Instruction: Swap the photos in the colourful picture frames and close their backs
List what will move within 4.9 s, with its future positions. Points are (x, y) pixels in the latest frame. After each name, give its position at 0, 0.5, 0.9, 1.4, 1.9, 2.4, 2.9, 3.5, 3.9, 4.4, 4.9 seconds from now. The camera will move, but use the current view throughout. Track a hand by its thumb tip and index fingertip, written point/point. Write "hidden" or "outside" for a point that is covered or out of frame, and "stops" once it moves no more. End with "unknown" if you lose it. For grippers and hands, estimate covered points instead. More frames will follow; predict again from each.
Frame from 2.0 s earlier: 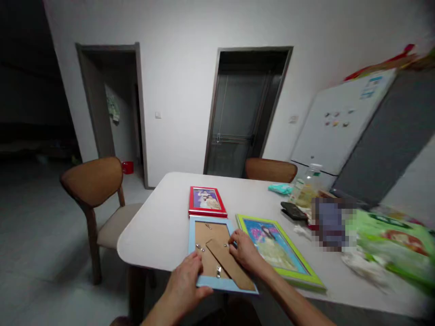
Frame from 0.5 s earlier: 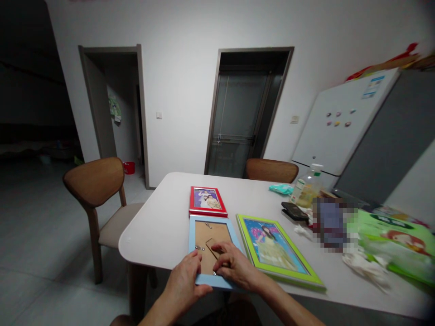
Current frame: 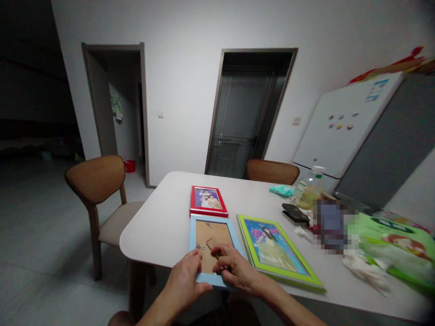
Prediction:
light blue picture frame: (215, 251) (215, 250) (213, 249) (217, 251) (236, 226) (280, 244) (277, 246) stops
red picture frame: (208, 199) (208, 199) (208, 199) (208, 199) (208, 199) (208, 199) (208, 199) (205, 207) (206, 219) (212, 250) (211, 254)
purple wedding photo: (208, 198) (208, 198) (208, 198) (208, 198) (208, 198) (208, 198) (208, 198) (205, 206) (207, 217) hidden hidden
left hand: (209, 290)/(205, 271) (208, 292)/(205, 264) (208, 290)/(204, 256) (208, 293)/(216, 263) (237, 241)/(222, 223) (260, 263)/(255, 239) (212, 238)/(208, 222) (197, 223)/(198, 225) (198, 226)/(198, 222) (219, 283)/(228, 265) (204, 294)/(204, 272)
right hand: (224, 271)/(214, 275) (213, 235)/(209, 235) (209, 222)/(210, 223) (227, 214)/(224, 217) (251, 232)/(251, 223) (295, 238)/(294, 231) (231, 218)/(230, 209) (206, 225)/(203, 220) (202, 247)/(197, 237) (228, 236)/(224, 223) (230, 251)/(222, 241)

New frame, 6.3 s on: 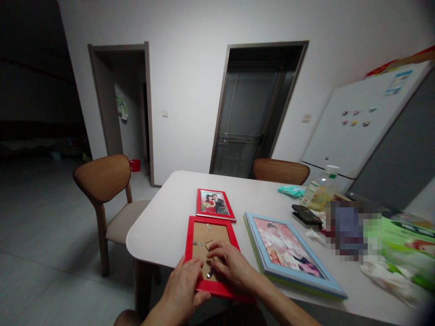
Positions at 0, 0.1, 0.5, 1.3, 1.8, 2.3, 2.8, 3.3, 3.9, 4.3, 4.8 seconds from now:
brown frame backing board: (214, 255) (214, 254) (211, 252) (213, 254) (217, 249) (181, 234) (167, 246) (155, 242) stops
purple wedding photo: hidden hidden hidden hidden hidden (217, 253) (217, 251) (215, 241) (184, 243) (186, 245) (185, 240)
left hand: (206, 297)/(205, 265) (206, 296)/(205, 266) (205, 297)/(205, 263) (206, 299)/(205, 270) (204, 287)/(201, 252) (166, 240)/(164, 227) (151, 246)/(150, 232) (230, 269)/(233, 246) (168, 256)/(166, 241) (168, 258)/(166, 242) (178, 269)/(191, 244)
right hand: (211, 260)/(205, 260) (205, 249)/(201, 247) (197, 238)/(195, 241) (216, 252)/(217, 246) (222, 252)/(215, 241) (221, 238)/(221, 227) (237, 245)/(235, 227) (231, 232)/(235, 218) (236, 245)/(233, 237) (234, 244)/(231, 237) (198, 235)/(199, 217)

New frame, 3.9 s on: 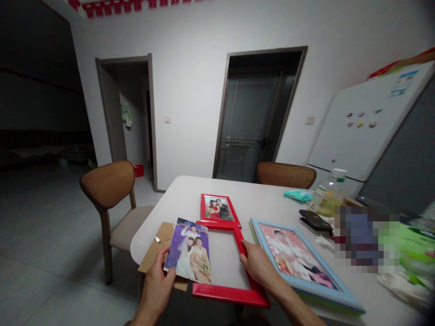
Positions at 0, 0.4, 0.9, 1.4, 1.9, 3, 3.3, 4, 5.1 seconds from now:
brown frame backing board: (160, 251) (160, 251) (160, 251) (160, 251) (160, 251) (171, 247) (202, 252) (227, 260) (229, 260)
purple wedding photo: (190, 251) (192, 254) (190, 248) (215, 249) (227, 257) (225, 259) (225, 259) hidden hidden
left hand: (173, 264)/(171, 248) (173, 267)/(171, 249) (184, 279)/(196, 252) (206, 252)/(205, 239) (209, 289)/(213, 264) (153, 271)/(159, 251) (193, 279)/(197, 256) (225, 304)/(219, 279) (223, 303)/(217, 272)
right hand: (243, 253)/(239, 245) (241, 253)/(238, 246) (203, 243)/(205, 224) (229, 240)/(223, 230) (238, 242)/(229, 234) (172, 273)/(173, 247) (224, 273)/(214, 253) (234, 279)/(225, 268) (237, 254)/(235, 256)

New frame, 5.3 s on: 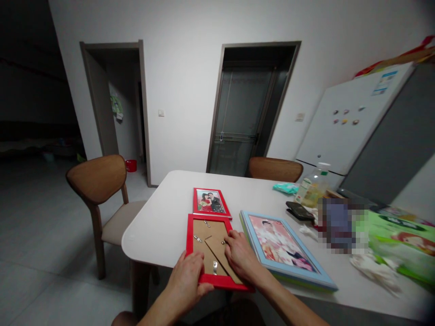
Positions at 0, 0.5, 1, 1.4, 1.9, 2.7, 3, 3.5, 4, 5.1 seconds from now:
red picture frame: (214, 250) (214, 251) (214, 251) (214, 250) (213, 244) (287, 240) (284, 240) (286, 244) stops
red picture frame: (211, 202) (211, 202) (211, 202) (211, 202) (211, 202) (211, 202) (211, 202) (212, 202) (214, 233) (206, 215)
photo of couple in red dress and dark suit: (211, 201) (211, 201) (211, 201) (211, 201) (211, 201) (211, 201) (211, 201) (212, 201) (214, 231) (202, 213)
left hand: (213, 291)/(208, 264) (212, 291)/(209, 263) (212, 293)/(208, 260) (209, 294)/(206, 259) (211, 279)/(220, 259) (269, 263)/(260, 239) (256, 259)/(248, 237) (204, 243)/(202, 227) (221, 282)/(218, 248) (208, 243)/(205, 227)
right hand: (227, 244)/(225, 246) (209, 243)/(202, 239) (204, 235)/(200, 233) (209, 221)/(209, 222) (238, 219)/(232, 217) (296, 232)/(288, 228) (293, 228)/(290, 221) (209, 215)/(205, 208) (229, 256)/(217, 250) (231, 233)/(229, 221)

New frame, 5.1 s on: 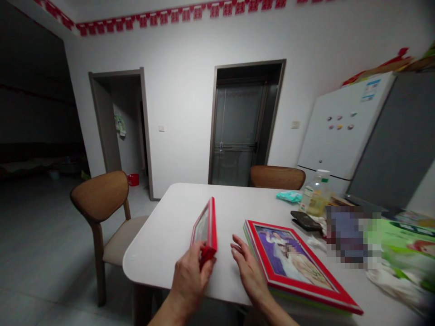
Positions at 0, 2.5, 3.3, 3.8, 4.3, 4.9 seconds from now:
red picture frame: (206, 231) (204, 262) (205, 262) (207, 263) (206, 263) (209, 261)
brown frame backing board: hidden (198, 260) (198, 260) (201, 257) (176, 245) (159, 258)
photo of couple in red dress and dark suit: (202, 229) hidden hidden hidden (206, 254) (209, 259)
left hand: (210, 262)/(206, 244) (197, 302)/(196, 272) (197, 304)/(196, 273) (194, 304)/(193, 269) (164, 249)/(164, 239) (146, 257)/(147, 245)

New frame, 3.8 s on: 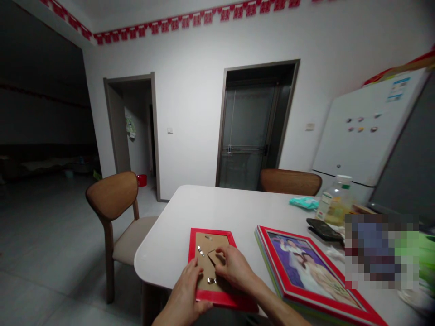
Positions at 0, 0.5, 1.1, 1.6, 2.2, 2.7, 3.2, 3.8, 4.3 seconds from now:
red picture frame: (218, 267) (217, 268) (220, 266) (222, 262) (225, 269) stops
brown frame backing board: (215, 261) (190, 247) (171, 259) (164, 259) stops
photo of couple in red dress and dark suit: hidden (217, 258) (219, 263) (219, 253) (190, 258) (194, 262) (195, 262) (215, 246) (229, 263)
left hand: (206, 308)/(204, 272) (175, 250)/(175, 240) (156, 257)/(158, 246) (236, 283)/(236, 258) (172, 272)/(170, 257) (171, 284)/(175, 268) (189, 288)/(202, 269) (204, 256)/(201, 245) (214, 298)/(217, 272)
right hand: (220, 264)/(215, 253) (212, 251)/(210, 242) (242, 263)/(240, 243) (237, 246)/(241, 233) (249, 265)/(245, 247) (249, 268)/(245, 255) (235, 268)/(232, 255) (228, 249)/(219, 241) (244, 255)/(232, 249)

